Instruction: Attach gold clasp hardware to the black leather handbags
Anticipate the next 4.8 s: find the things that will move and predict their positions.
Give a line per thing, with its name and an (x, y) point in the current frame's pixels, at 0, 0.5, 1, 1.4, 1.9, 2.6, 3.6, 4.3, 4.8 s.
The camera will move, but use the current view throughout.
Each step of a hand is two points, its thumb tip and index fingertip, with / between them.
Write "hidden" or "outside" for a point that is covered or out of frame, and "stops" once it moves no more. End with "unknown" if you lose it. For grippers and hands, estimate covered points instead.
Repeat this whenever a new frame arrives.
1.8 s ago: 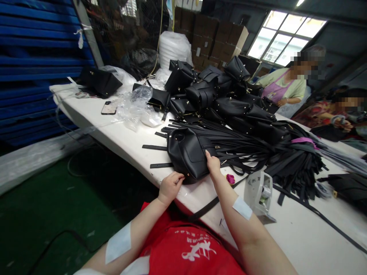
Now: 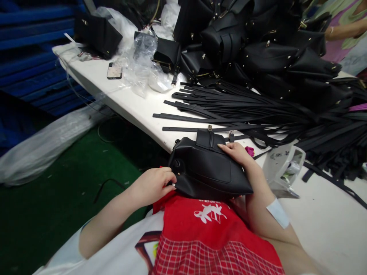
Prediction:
black leather handbag: (209, 168) (207, 169) (203, 164) (196, 167) (193, 168) (199, 179) (206, 189) (209, 188) (201, 183)
left hand: (174, 186)/(174, 185) (172, 183)/(170, 188) (167, 161)/(164, 166) (167, 143)/(173, 141) (192, 121)/(194, 118) (209, 118)/(213, 114) (205, 136)/(203, 144) (189, 142)/(195, 147) (188, 112)/(193, 115)
right hand: (218, 146)/(230, 154) (216, 146)/(228, 155) (209, 125)/(209, 131) (204, 132)/(201, 128) (203, 144)/(204, 142) (204, 132)/(209, 147) (210, 137)/(210, 155) (208, 130)/(200, 144) (212, 125)/(204, 135)

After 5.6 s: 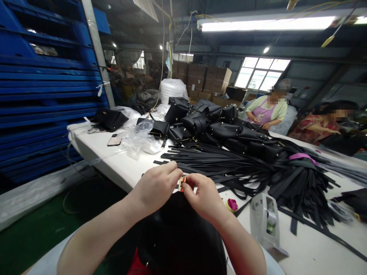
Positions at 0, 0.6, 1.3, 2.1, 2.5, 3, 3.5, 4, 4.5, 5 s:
black leather handbag: (180, 235) (178, 234) (173, 246) (187, 220) (194, 206) (185, 233) (193, 203) (192, 207) (207, 238) (207, 235)
left hand: (178, 177)/(179, 182) (176, 174)/(179, 178) (139, 190)/(139, 189) (139, 200)/(142, 196) (143, 183)/(146, 180) (166, 188)/(170, 185) (160, 199)/(163, 195) (179, 177)/(171, 181) (189, 196)/(182, 200) (193, 197)/(187, 191)
right hand: (185, 184)/(184, 191) (183, 183)/(181, 190) (182, 235)/(171, 226) unknown

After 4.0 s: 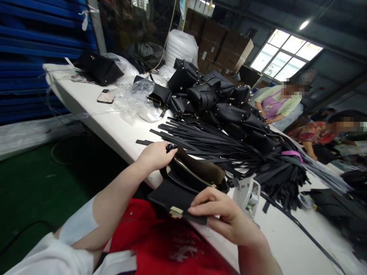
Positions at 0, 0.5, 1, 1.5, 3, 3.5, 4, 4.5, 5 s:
black leather handbag: (189, 182) (198, 209) (199, 207) (204, 208) (206, 210) (205, 210) (210, 204) (197, 176) (184, 177)
left hand: (177, 150)/(168, 153) (187, 170)/(178, 173) (191, 172)/(184, 165) (182, 170)/(181, 170) (186, 175)/(182, 173) (185, 176)/(182, 174) (187, 177)/(184, 175) (192, 193)/(193, 190) (188, 200)/(179, 210)
right hand: (207, 220)/(193, 216) (185, 174)/(184, 173) (186, 176)/(184, 179) (189, 176)/(191, 180) (187, 181)/(188, 184) (187, 183)/(188, 182) (195, 198)/(192, 192) (212, 176)/(200, 184) (204, 174)/(210, 184)

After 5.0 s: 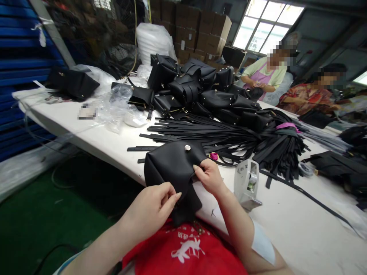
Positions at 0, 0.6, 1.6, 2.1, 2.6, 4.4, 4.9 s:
black leather handbag: (174, 174) (191, 187) (194, 195) outside hidden hidden hidden
left hand: (180, 196)/(174, 207) (176, 174)/(175, 174) unknown
right hand: (195, 167)/(202, 175) (188, 188)/(197, 193) (203, 176)/(202, 189) outside (275, 140)/(270, 142) (242, 125)/(246, 123) (245, 122)/(248, 120)

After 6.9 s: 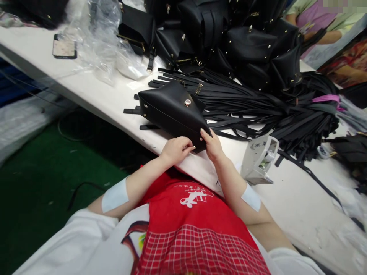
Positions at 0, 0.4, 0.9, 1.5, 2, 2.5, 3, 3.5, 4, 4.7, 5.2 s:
black leather handbag: (174, 113) (176, 114) (178, 116) (179, 117) (178, 117) (178, 118) (179, 116) (178, 114) (181, 117) (183, 114) (180, 114)
left hand: (194, 149)/(191, 148) (194, 149)/(195, 148) (186, 151)/(186, 152) (147, 180)/(145, 180) (151, 149)/(150, 149) (154, 147)/(154, 147) (186, 149)/(187, 150) (202, 143)/(204, 142) (205, 140)/(203, 143) (202, 142)/(202, 145) (198, 145)/(198, 146)
right hand: (201, 131)/(200, 132) (202, 131)/(200, 131) (203, 132)/(201, 132) (204, 133)/(201, 131) (204, 132)/(200, 130) (204, 133)/(200, 129) (204, 132)/(201, 130) (208, 131)/(202, 128) stops

